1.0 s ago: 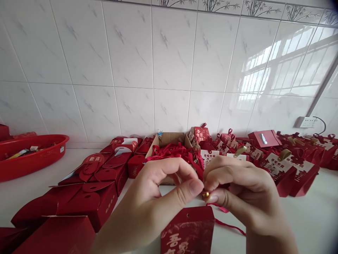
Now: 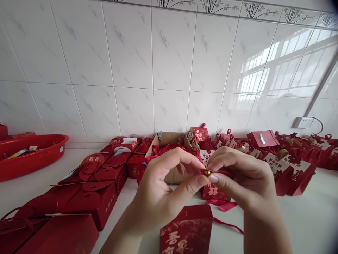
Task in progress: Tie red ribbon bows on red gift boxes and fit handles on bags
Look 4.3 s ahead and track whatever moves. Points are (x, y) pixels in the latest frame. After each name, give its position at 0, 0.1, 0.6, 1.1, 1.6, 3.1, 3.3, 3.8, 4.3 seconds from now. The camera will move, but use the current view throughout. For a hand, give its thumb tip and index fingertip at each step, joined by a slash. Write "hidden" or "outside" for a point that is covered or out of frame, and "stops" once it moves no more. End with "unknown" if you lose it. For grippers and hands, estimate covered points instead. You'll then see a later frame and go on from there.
dark red handle strap: (204, 171) (208, 178) (205, 180) (200, 186) (173, 209) (199, 219) (203, 219) (203, 181) (203, 188)
small gold fastener: (208, 173) (214, 183) (211, 183) (191, 165) (190, 171) (197, 180) (197, 179) (198, 175) hidden
left hand: (208, 181)/(208, 175) (210, 188)/(211, 178) (208, 189)/(212, 186) (193, 167)/(192, 166) (193, 173)/(192, 170) (200, 184)/(193, 184) (201, 181)/(194, 180) (198, 178)/(197, 177) (200, 184)/(196, 185)
right hand: (207, 177)/(212, 180) (207, 182)/(212, 185) (209, 188)/(211, 192) (212, 171)/(206, 176) (200, 175)/(197, 172) (207, 180)/(209, 182) (208, 178)/(210, 184) (203, 187)/(210, 173) (204, 192)/(209, 193)

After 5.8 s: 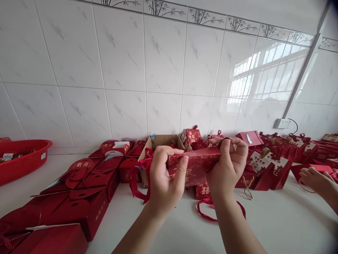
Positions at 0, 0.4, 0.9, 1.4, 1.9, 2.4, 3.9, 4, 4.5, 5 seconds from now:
red floral gift bag: (194, 167) (176, 170) (175, 175) (181, 182) (189, 187) (189, 185) (183, 178) (188, 180) (192, 184) (191, 187)
dark red handle strap: (226, 140) (254, 134) (189, 174) (186, 166) hidden hidden (216, 151) (223, 152) (227, 182) (221, 182)
small gold fastener: hidden hidden (189, 166) (192, 168) (194, 171) (192, 176) (183, 168) (188, 170) (190, 179) (189, 178)
left hand: (184, 157)/(182, 155) (160, 144)/(159, 152) (161, 152)/(161, 157) (173, 163)/(176, 163) (198, 185)/(180, 182) (192, 182)/(181, 188) (179, 171)/(179, 170) (184, 174)/(186, 174) (185, 183)/(190, 185) (185, 185)/(188, 186)
right hand: (227, 141)/(230, 143) (250, 136)/(257, 140) (189, 175)/(192, 180) (189, 167)/(191, 165) (196, 181)/(213, 180) (196, 186)/(209, 180) (225, 148)/(258, 145) (231, 150)/(266, 150) (211, 166)/(215, 158) (201, 176)/(196, 170)

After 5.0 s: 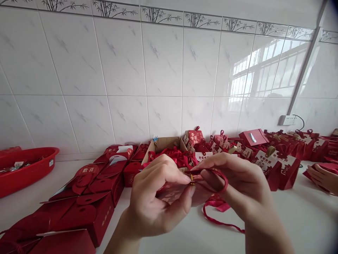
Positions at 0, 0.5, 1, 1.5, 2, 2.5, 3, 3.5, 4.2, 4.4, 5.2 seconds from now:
red floral gift bag: (194, 189) (194, 189) (191, 184) (182, 188) (184, 182) (193, 179) (202, 196) (188, 187) (174, 192) (169, 190) (165, 188)
dark red handle strap: (224, 183) (224, 181) (224, 180) (223, 206) (219, 219) (227, 222) (226, 224) (201, 164) (198, 156) (195, 160) (191, 162)
small gold fastener: (192, 181) (192, 179) (191, 173) (193, 179) (194, 186) (190, 179) (187, 173) (185, 169) hidden hidden hidden
left hand: (188, 187)/(191, 188) (189, 182)/(190, 181) (192, 181)/(187, 167) (197, 191)/(184, 157) (197, 191)/(198, 182) (198, 192)/(201, 198) (193, 198)/(199, 211) (182, 166)/(182, 168) (183, 161)/(181, 161) (179, 165)/(179, 164) (178, 164)/(174, 164)
right hand: (204, 178)/(199, 172) (205, 173)/(198, 175) (210, 175)/(201, 178) (205, 200)/(206, 191) (206, 214)/(204, 207) (217, 216)/(211, 209) (200, 218)/(191, 195) (186, 175)/(189, 172) (188, 165)/(186, 163) (183, 169)/(183, 166) (180, 166)/(183, 165)

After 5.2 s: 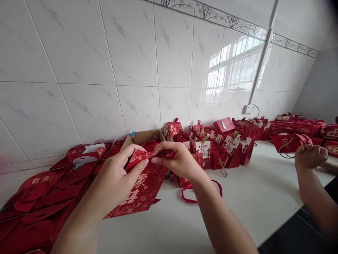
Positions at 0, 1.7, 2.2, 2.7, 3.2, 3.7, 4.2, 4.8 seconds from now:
red floral gift bag: (138, 185) (232, 174) stops
right hand: (151, 160)/(154, 159) (289, 123)/(303, 127) (198, 132)/(204, 128) (159, 169)/(163, 160) (160, 185)/(172, 178) (158, 188)/(168, 186) (167, 202)/(156, 203) (157, 197)/(143, 202)

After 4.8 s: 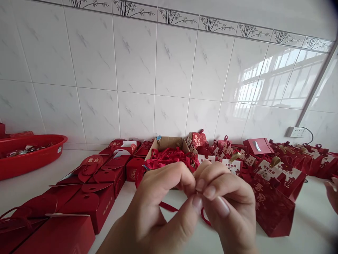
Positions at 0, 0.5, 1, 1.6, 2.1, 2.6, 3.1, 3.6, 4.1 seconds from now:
small red gift box: (135, 169) (135, 169) (135, 169) (135, 169) (135, 169) (135, 169) (127, 174) (131, 167) (135, 169)
left hand: (194, 193)/(193, 209) (201, 201)/(208, 206) (208, 207)/(214, 214) (200, 187)/(202, 194) (183, 178)/(184, 192) (130, 163)/(129, 161) (143, 165)/(140, 161) (142, 164)/(135, 156) (143, 164)/(138, 156)
right hand: (212, 201)/(207, 200) (209, 197)/(219, 198) (213, 198)/(226, 206) (205, 185)/(208, 184) (220, 169)/(210, 166) (229, 155)/(230, 148) (222, 156)/(223, 150) (241, 157)/(240, 151) (252, 156)/(254, 148)

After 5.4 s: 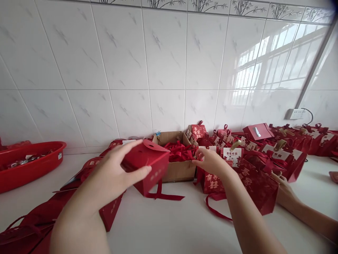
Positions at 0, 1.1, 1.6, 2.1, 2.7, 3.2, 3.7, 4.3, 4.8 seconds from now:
small red gift box: (147, 167) (185, 204) stops
red satin ribbon: hidden hidden (212, 152) (212, 201) (210, 205) (204, 206) (201, 199) (192, 171) (207, 173)
left hand: (147, 164)/(141, 141) (178, 216)/(192, 178) (186, 199)/(183, 186) (188, 194)/(183, 187) (186, 190)/(185, 187) (185, 186)/(186, 187) (189, 169)/(189, 173) (182, 154)/(181, 158) (183, 197)/(175, 190)

